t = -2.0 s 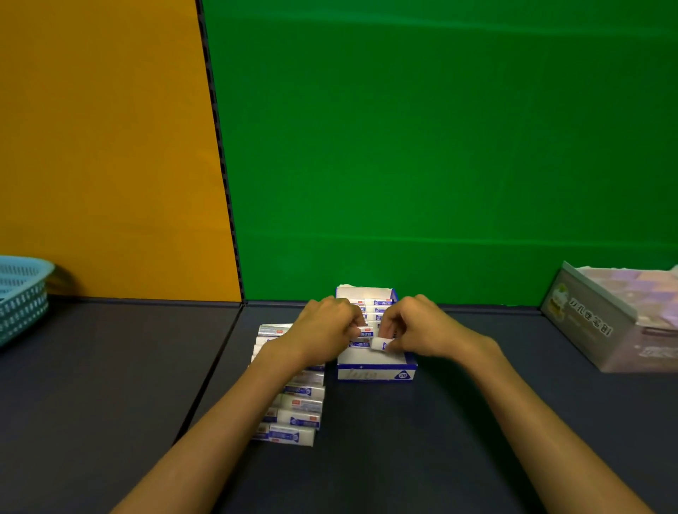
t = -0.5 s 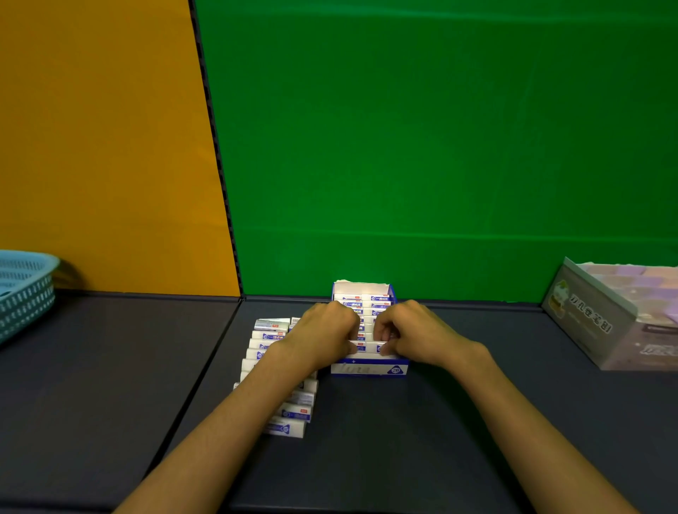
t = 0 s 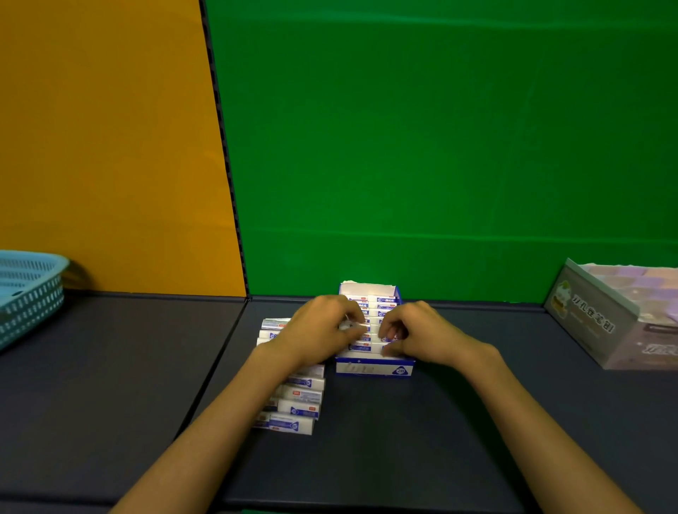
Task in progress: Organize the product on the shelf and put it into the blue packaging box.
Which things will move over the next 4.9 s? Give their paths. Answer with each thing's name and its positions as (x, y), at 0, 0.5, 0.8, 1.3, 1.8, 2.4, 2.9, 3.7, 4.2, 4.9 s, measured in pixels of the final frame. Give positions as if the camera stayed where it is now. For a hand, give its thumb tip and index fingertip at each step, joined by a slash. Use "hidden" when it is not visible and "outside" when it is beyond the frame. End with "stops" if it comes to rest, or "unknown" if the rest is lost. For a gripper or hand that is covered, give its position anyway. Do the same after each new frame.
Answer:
white eraser with blue label: hidden (283, 322) (283, 322) (285, 319) (280, 282) (288, 287) (313, 291) (362, 340) (359, 353) (358, 352)
white eraser with blue label: hidden (311, 323) (311, 323) (311, 320) (311, 299) (331, 297) (354, 303) (388, 353) stops
left hand: (365, 328)/(361, 321) (283, 309)/(283, 302) (275, 314)/(280, 313) (276, 313)/(280, 314) (276, 291)/(278, 281) (295, 297)/(294, 280) (317, 300)/(323, 284) (363, 348)/(368, 331) (349, 346)/(363, 341) (348, 342)/(355, 338)
right hand: (383, 350)/(381, 339) (324, 308)/(321, 307) (317, 310)/(313, 310) (315, 312)/(315, 314) (314, 301)/(311, 292) (335, 307)/(326, 292) (345, 316)/(350, 298) (387, 359)/(382, 349) (386, 355)/(379, 346) (383, 353)/(375, 343)

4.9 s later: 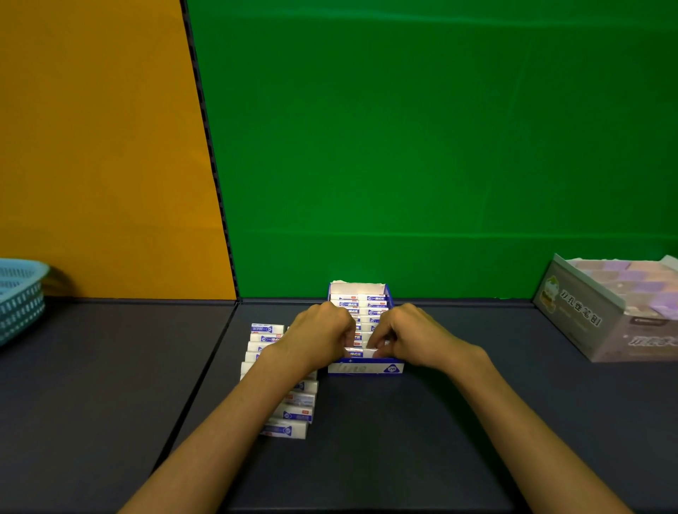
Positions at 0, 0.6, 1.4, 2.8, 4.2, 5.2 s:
white eraser with blue label: (267, 330) (269, 328) (271, 325) (320, 300) (349, 353) (346, 354)
white eraser with blue label: (304, 332) (304, 332) (304, 330) (366, 323) (382, 353) (381, 354)
left hand: (340, 343)/(348, 338) (322, 313)/(324, 306) (264, 318)/(273, 318) (326, 299)/(336, 289) (336, 345)/(355, 347) (337, 320)/(344, 322)
right hand: (376, 353)/(367, 343) (345, 327)/(342, 322) (300, 325)/(297, 318) (362, 328)/(357, 319) (396, 354)/(379, 354) (388, 346)/(374, 348)

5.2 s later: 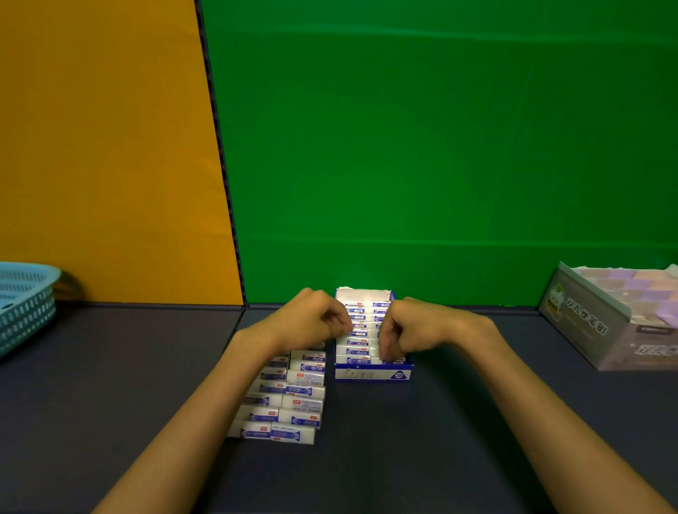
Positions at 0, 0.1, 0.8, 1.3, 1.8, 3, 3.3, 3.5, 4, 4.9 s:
white eraser with blue label: hidden hidden (277, 339) (279, 337) (301, 299) (354, 298) stops
white eraser with blue label: (310, 347) (310, 347) (306, 341) (306, 339) (330, 299) (381, 299) stops
left hand: (345, 326)/(351, 328) (326, 322)/(334, 322) (272, 333)/(278, 334) (282, 340)/(285, 334) (302, 299)/(305, 296) (354, 306)/(357, 297) (351, 307)/(356, 298) (351, 306)/(355, 299) (350, 297)/(349, 303) (303, 322)/(306, 318)
right hand: (395, 352)/(381, 355) (375, 338)/(364, 342) (313, 330)/(305, 333) (300, 343)/(305, 334) (331, 310)/(326, 301) (383, 298)/(375, 292) (384, 301)/(377, 294) (378, 300)/(375, 294) (379, 303)/(375, 296) (315, 327)/(314, 321)

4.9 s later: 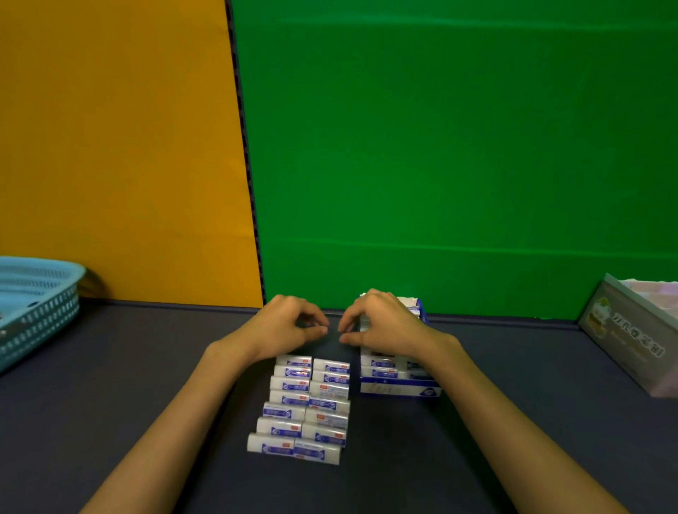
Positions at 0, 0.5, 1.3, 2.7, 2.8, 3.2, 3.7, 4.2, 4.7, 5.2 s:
white eraser with blue label: (295, 361) (295, 345) (301, 324) (379, 314) (379, 314) (379, 314) hidden hidden hidden hidden
white eraser with blue label: (332, 367) (329, 351) (326, 333) (407, 316) stops
white eraser with blue label: (292, 372) (292, 372) (292, 372) (292, 372) (292, 372) (292, 372) (292, 372) (296, 373) (299, 337) (299, 330)
white eraser with blue label: (331, 377) (331, 377) (331, 377) (331, 377) (331, 377) (331, 377) (331, 377) (331, 376) (332, 344) (330, 336)
left hand: (327, 330)/(330, 325) (298, 343)/(301, 339) (308, 330)/(310, 315) (379, 314)/(380, 308) (381, 314)/(383, 302) (380, 312)/(383, 302) (349, 315)/(349, 306) (298, 367)/(307, 353) (301, 333)/(307, 329) (304, 336)/(310, 323)
right hand: (339, 335)/(338, 329) (333, 345)/(326, 342) (324, 342)/(322, 327) (406, 318)/(403, 306) (406, 319)/(399, 307) (405, 321)/(397, 313) (367, 322)/(363, 320) (334, 372)/(332, 364) (339, 336)/(331, 336) (327, 338)/(327, 325)

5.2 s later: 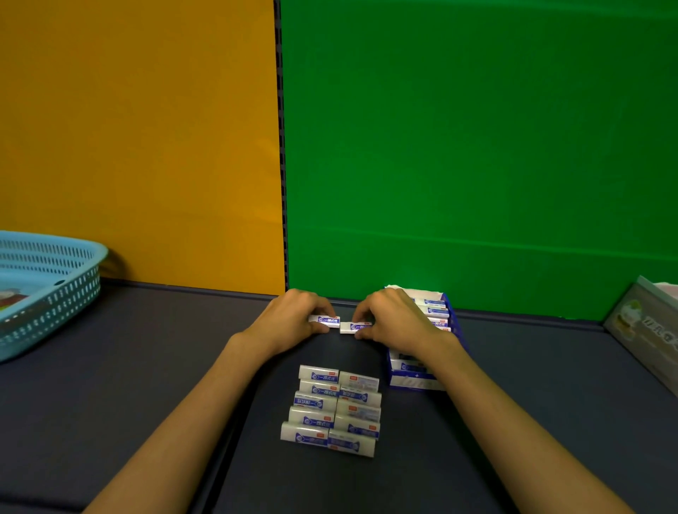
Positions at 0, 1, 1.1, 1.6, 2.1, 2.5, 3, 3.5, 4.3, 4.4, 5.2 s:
white eraser with blue label: (324, 320) (397, 294) (406, 299) (406, 315) (404, 315) (406, 312) hidden hidden hidden hidden hidden
white eraser with blue label: (356, 327) (429, 297) (436, 304) (434, 318) stops
white eraser with blue label: (319, 374) (319, 374) (319, 374) (319, 374) (319, 374) (319, 374) (319, 374) (320, 363) (318, 338) stops
white eraser with blue label: (359, 382) (359, 382) (359, 382) (359, 382) (359, 382) (359, 382) (359, 382) (356, 368) (351, 340) stops
left hand: (329, 327)/(335, 313) (403, 294)/(404, 283) (414, 300)/(414, 288) (411, 314)/(411, 300) (411, 314)/(410, 301) (413, 313)/(408, 296) (340, 339)/(341, 322) (322, 361)/(328, 359) (324, 339)/(326, 328) stops
right hand: (353, 330)/(352, 316) (428, 302)/(424, 292) (433, 308)/(431, 299) (435, 320)/(430, 309) (432, 325)/(427, 309) (426, 320)/(422, 307) (365, 353)/(365, 347) (354, 364)/(354, 358) (356, 337)/(352, 332) (358, 330)/(352, 332) (348, 352)/(347, 340)

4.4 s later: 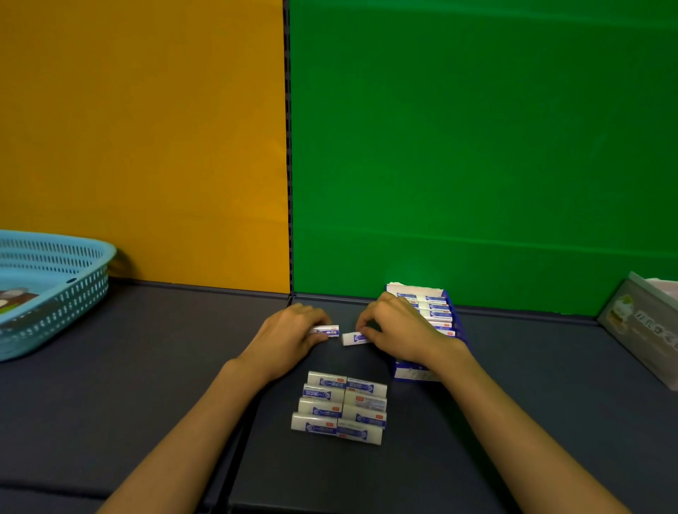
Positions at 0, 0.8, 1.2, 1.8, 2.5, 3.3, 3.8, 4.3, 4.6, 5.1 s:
white eraser with blue label: (323, 332) (324, 331) (349, 308) (413, 309) (409, 316) stops
white eraser with blue label: (358, 338) (355, 337) (379, 299) (444, 312) (440, 320) stops
white eraser with blue label: (327, 380) (327, 380) (327, 380) (327, 380) (327, 380) (327, 380) (329, 378) (327, 336) (325, 334) (322, 333)
white eraser with blue label: (367, 388) (367, 388) (367, 388) (367, 388) (367, 388) (367, 388) (364, 384) (362, 352) (361, 355) (353, 347)
left hand: (329, 333)/(329, 324) (328, 335)/(328, 322) (355, 309)/(352, 297) (420, 310)/(417, 294) (413, 317)/(409, 307) (366, 324)/(368, 311) (330, 375)/(335, 369) (328, 334)/(329, 330) (328, 335)/(330, 329) (325, 339)/(327, 327)
right hand: (363, 325)/(357, 327) (354, 346)/(352, 335) (377, 302)/(376, 296) (443, 313)/(439, 303) (438, 322)/(431, 308) (384, 333)/(381, 329) (358, 371)/(362, 368) (355, 339)/(352, 331) (375, 346)/(341, 344) (356, 360)/(350, 342)

